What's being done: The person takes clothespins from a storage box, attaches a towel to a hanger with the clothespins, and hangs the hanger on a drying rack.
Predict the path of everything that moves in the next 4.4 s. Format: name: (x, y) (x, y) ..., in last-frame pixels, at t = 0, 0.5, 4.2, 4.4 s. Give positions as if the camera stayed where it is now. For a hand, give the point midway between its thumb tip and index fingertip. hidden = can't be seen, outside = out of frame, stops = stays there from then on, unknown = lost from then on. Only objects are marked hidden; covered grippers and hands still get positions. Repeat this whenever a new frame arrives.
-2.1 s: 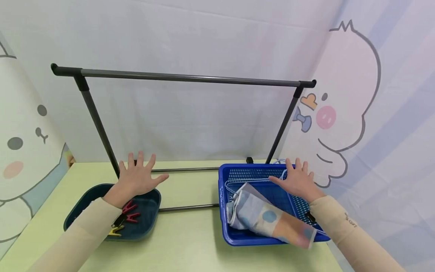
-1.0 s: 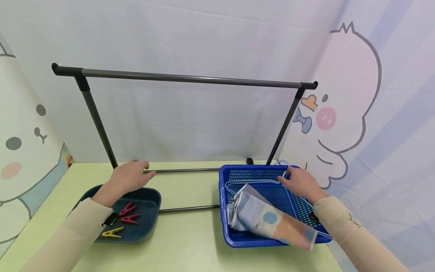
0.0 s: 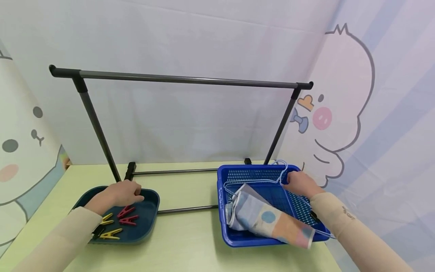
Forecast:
light blue wire hanger: (277, 182) (277, 182) (273, 171) (274, 170)
right hand: (287, 190) (286, 191) (277, 176) (276, 173)

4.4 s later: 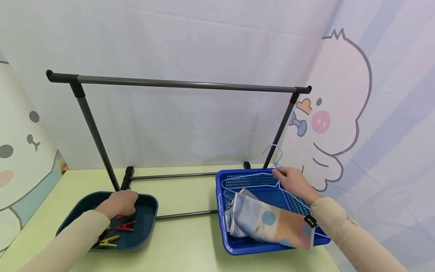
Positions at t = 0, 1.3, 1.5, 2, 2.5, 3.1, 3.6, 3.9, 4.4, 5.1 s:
light blue wire hanger: (273, 175) (280, 161) (282, 157) (284, 147) (284, 140) (280, 147) stops
pastel polka-dot towel: (273, 221) (274, 212) (275, 209) (274, 203) (272, 199) (272, 203) stops
red clothespin: (120, 217) (147, 188) (152, 186) (178, 175) (200, 163) (216, 163) (223, 167) (226, 166) (234, 169) (237, 172)
left hand: (130, 209) (146, 195) (152, 192) (180, 179) (202, 163) (217, 163) (225, 168) (228, 166) (236, 169) (239, 172)
right hand: (275, 177) (285, 162) (288, 158) (290, 148) (289, 141) (285, 147) stops

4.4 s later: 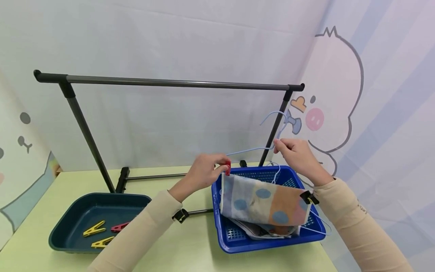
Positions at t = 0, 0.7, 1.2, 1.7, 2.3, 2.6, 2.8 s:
light blue wire hanger: (272, 148) (272, 148) (271, 149) (275, 146) (280, 140) (282, 137) hidden
red clothespin: (228, 168) (231, 171) (232, 172) (233, 169) (237, 160) (237, 157) hidden
left hand: (229, 168) (233, 171) (234, 173) (231, 169) (198, 177) (183, 181) unknown
right hand: (277, 148) (277, 147) (277, 148) (281, 146) (287, 139) (288, 135) unknown

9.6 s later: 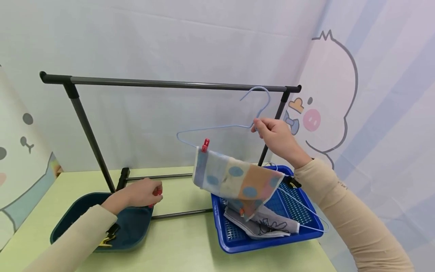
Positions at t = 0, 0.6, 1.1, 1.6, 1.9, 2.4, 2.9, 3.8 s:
light blue wire hanger: hidden (244, 132) (242, 129) (237, 131) (238, 136) (237, 140) stops
pastel polka-dot towel: hidden (234, 184) (231, 184) (230, 187) (231, 191) (235, 196) (236, 199) (237, 203)
red clothespin: hidden (202, 150) (198, 148) (192, 150) (192, 153) (192, 157) stops
red clothespin: hidden (178, 186) (188, 185) (202, 187) (214, 187) (226, 183) (235, 185) (246, 185)

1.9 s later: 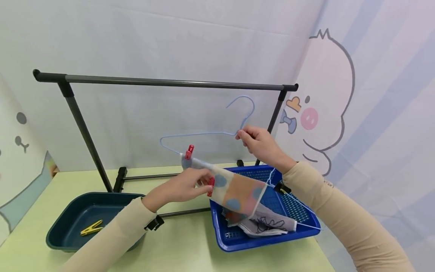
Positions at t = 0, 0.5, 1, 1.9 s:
pastel polka-dot towel: (228, 190) (232, 195) (233, 198) (234, 202)
red clothespin: (211, 186) (223, 182) (232, 184) (243, 184)
left hand: (213, 188) (224, 184) (235, 184) (247, 185)

